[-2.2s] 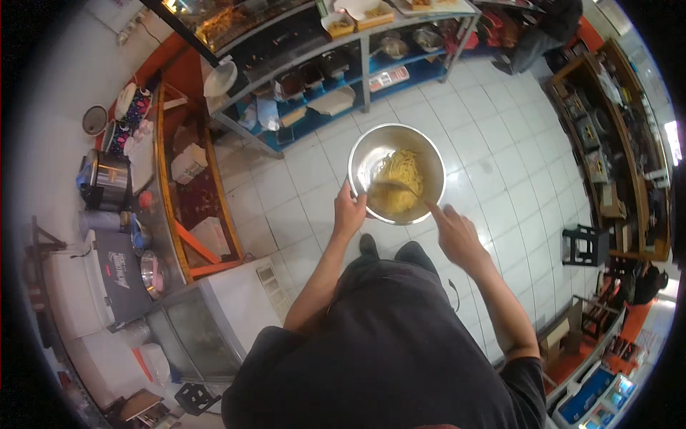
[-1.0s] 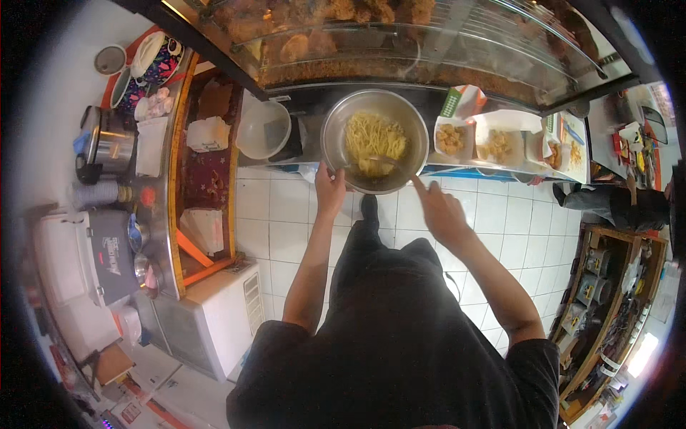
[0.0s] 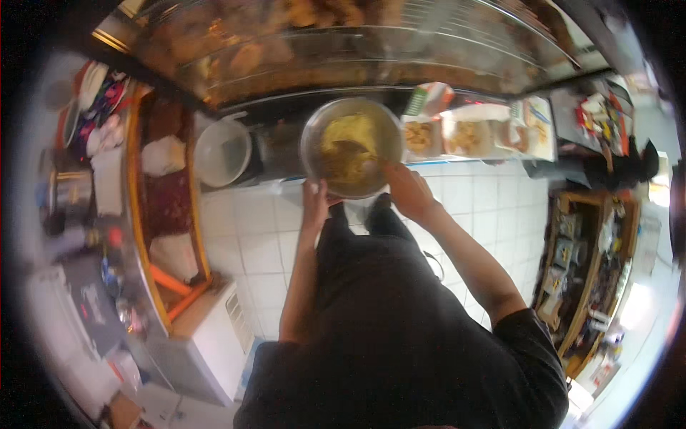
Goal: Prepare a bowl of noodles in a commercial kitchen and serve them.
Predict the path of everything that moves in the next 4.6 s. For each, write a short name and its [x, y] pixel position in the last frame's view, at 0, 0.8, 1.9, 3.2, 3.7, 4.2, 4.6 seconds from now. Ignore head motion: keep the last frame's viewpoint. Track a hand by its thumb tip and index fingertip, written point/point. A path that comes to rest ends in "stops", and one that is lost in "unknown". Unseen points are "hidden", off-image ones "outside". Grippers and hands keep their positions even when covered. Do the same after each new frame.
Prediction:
metal serving spoon: [362, 151] [374, 153] [364, 149] [357, 141] [363, 172] [346, 149] [361, 145]
left hand: [323, 177]/[317, 167] [316, 176]/[317, 168] [314, 177]/[300, 166] [301, 178]/[294, 160] [294, 177]/[292, 161] [292, 176]/[288, 159] [288, 174]/[284, 159]
right hand: [397, 181]/[393, 162] [402, 190]/[395, 164] [399, 184]/[394, 158] [371, 177]/[368, 164] [376, 201]/[375, 178] [364, 182]/[361, 169] [366, 182]/[370, 163]

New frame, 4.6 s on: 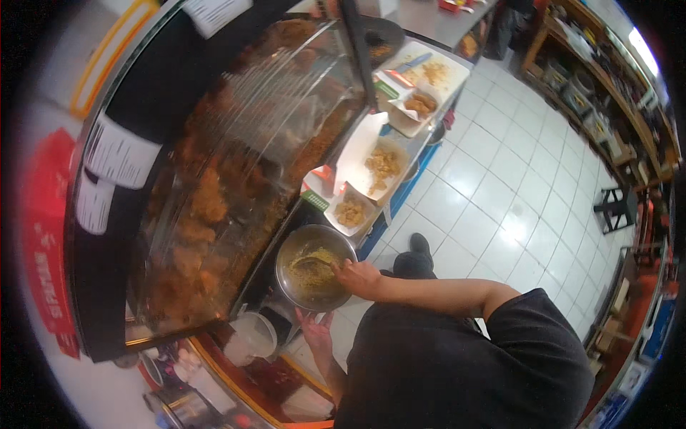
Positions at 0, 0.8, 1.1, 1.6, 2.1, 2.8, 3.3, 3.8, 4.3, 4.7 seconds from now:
metal serving spoon: [318, 263] [337, 246] [337, 246] [337, 246] [337, 246] [321, 257] [328, 243] [327, 274] [325, 272] [332, 257]
yellow noodles: [314, 272] [314, 277] [314, 277] [314, 277] [314, 277] [314, 277] [319, 268] [322, 279] [328, 284] [328, 282]
white order receipt: [217, 11] [217, 11] [217, 11] [226, 22] [207, 14] stops
left hand: [302, 316]/[297, 306] [295, 317]/[281, 320] [237, 124]/[172, 124] [269, 59]/[206, 60] [272, 93]/[214, 85] [335, 307]/[323, 307] [335, 302]/[314, 303] stops
right hand: [348, 279]/[339, 264] [348, 175]/[343, 165] outside outside outside [357, 272]/[345, 252] [344, 245]/[330, 241] [366, 261]/[347, 260] [364, 268]/[354, 263] [362, 224]/[360, 215]

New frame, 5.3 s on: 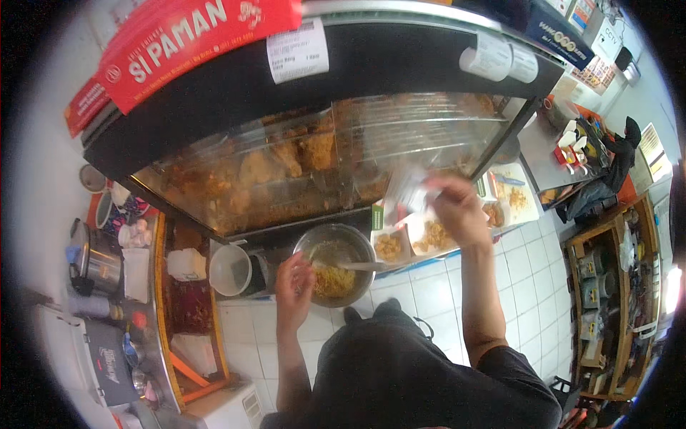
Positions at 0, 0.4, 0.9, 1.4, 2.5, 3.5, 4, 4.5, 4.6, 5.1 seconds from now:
metal serving spoon: [354, 265] [354, 265] [354, 265] [354, 265] [352, 280] [349, 275] [345, 271] [352, 261] [353, 240] [354, 266]
yellow noodles: [333, 281] [333, 281] [333, 281] [333, 281] [337, 275] [326, 277] [327, 269] [333, 280] [333, 276] [337, 272]
white order receipt with bold print: [408, 190] [457, 73] [430, 63] [422, 46] hidden hidden hidden hidden hidden hidden
left hand: [315, 275]/[301, 253] [446, 61]/outside [407, 42]/[408, 21] [380, 114]/[394, 72] [318, 295]/[305, 287] stops
right hand: [434, 209]/[430, 187] [440, 130]/[443, 99] [427, 108]/[426, 71] [390, 215]/[388, 198] [384, 279]/[364, 271] [382, 289]/[370, 275] [377, 282]/[367, 269] [385, 261]/[370, 252] [388, 245]/[376, 238] [387, 279]/[373, 268]

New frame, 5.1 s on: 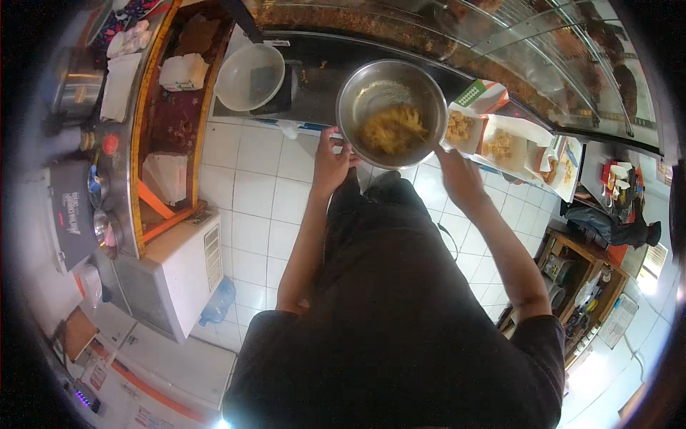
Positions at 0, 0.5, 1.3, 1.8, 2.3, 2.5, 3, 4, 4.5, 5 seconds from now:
stainless steel mixing bowl: [391, 114] [387, 115] [390, 114] [381, 112] [377, 111] [385, 110] [376, 117] [345, 108] [344, 106] [354, 105]
metal serving spoon: [416, 131] [388, 107] [435, 115] [406, 116] [386, 128] [421, 89] [418, 105] [408, 107] stops
yellow noodles: [392, 129] [367, 116] [380, 117] [373, 129] [382, 132] [386, 129] [380, 135] [367, 125] [367, 125] [374, 125]
large white takeout box with fried chicken: [506, 147] [506, 147] [506, 147] [506, 147] [506, 147] [506, 147] [506, 147] [492, 138] [498, 137] [506, 144]
left hand: [349, 144]/[340, 131] [348, 143]/[338, 129] [348, 144]/[337, 127] [343, 140]/[328, 121] [335, 141]/[323, 125] [340, 136]/[332, 126] [340, 138]/[336, 131] [322, 133]/[313, 131] [320, 132]/[310, 131] [322, 130]/[310, 122]
right hand: [445, 165]/[437, 145] [417, 144]/[411, 129] [442, 152]/[442, 137] [417, 146]/[403, 131] [429, 137]/[410, 123] [437, 116]/[421, 100] [450, 126]/[445, 109] [502, 159]/[495, 157] [510, 156]/[501, 153] [472, 155]/[477, 148]

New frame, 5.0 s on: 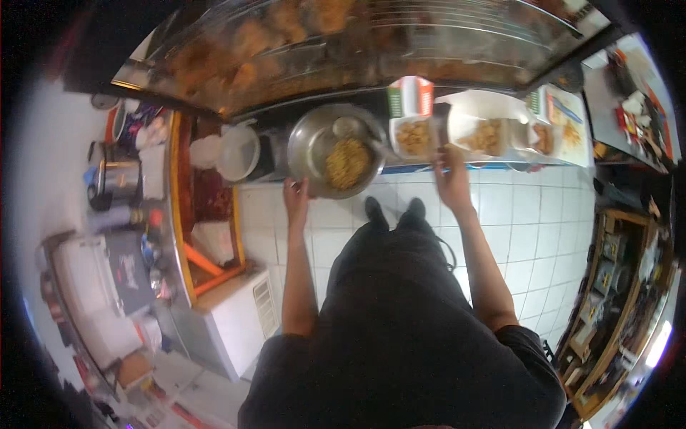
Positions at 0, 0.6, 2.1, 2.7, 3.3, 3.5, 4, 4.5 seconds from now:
stainless steel mixing bowl: [337, 150] [334, 151] [432, 153] [457, 159] [473, 155] [475, 148] [475, 139] [453, 139]
metal serving spoon: [360, 135] [369, 145] [467, 174] [484, 163] [504, 146] [502, 138] [515, 128] [493, 159]
yellow noodles: [347, 163] [338, 167] [438, 162] [462, 158] [488, 137] [490, 129] [498, 130] [498, 130]
left hand: [305, 180]/[297, 176] [310, 177]/[304, 175] [406, 186]/[398, 182] [445, 192]/[438, 194] [470, 180]/[464, 187] [478, 171]/[473, 177] [476, 165]/[470, 170] [448, 175]/[440, 183]
right hand: [437, 159]/[445, 150] [412, 157]/[400, 149] [485, 176]/[472, 174] [501, 162]/[500, 170] [516, 144]/[507, 147] [509, 141]/[506, 140] [519, 150]/[514, 135] [508, 160]/[493, 150]

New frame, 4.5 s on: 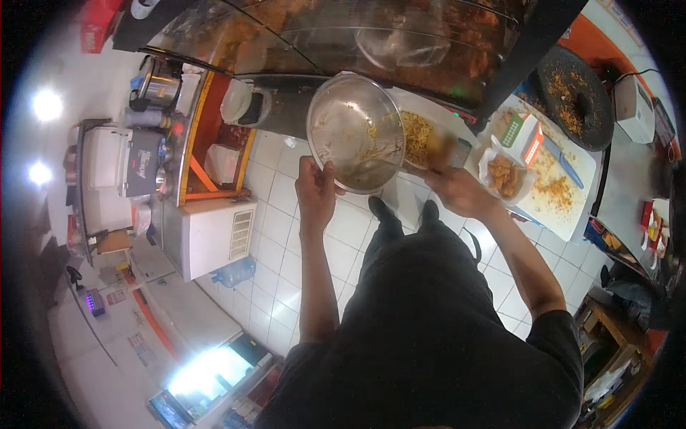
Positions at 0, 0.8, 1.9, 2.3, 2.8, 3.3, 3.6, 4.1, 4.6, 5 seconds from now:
stainless steel mixing bowl: [356, 133] [368, 130] [368, 133] [372, 133] [362, 143] [350, 124] [351, 129] [371, 139] [363, 142] [370, 140]
metal serving spoon: [407, 168] [408, 141] [411, 107] [406, 106] [383, 141] [410, 150] [394, 161] [412, 150] [424, 147] [415, 154]
left hand: [333, 163]/[326, 167] [329, 163]/[323, 164] [330, 164]/[325, 166] [339, 164]/[335, 165] [350, 164]/[345, 157] [355, 159]/[349, 157] [342, 159]/[337, 163] [360, 171]/[354, 177] [355, 171]/[349, 179] [360, 174]/[354, 180]
right hand: [433, 179]/[417, 161] [429, 154]/[420, 144] [468, 136]/[439, 116] [467, 138]/[439, 116] [434, 167]/[417, 149] [446, 163]/[432, 150] [441, 172]/[427, 157] [445, 171]/[438, 162] [455, 177]/[446, 155] [444, 176]/[437, 165]

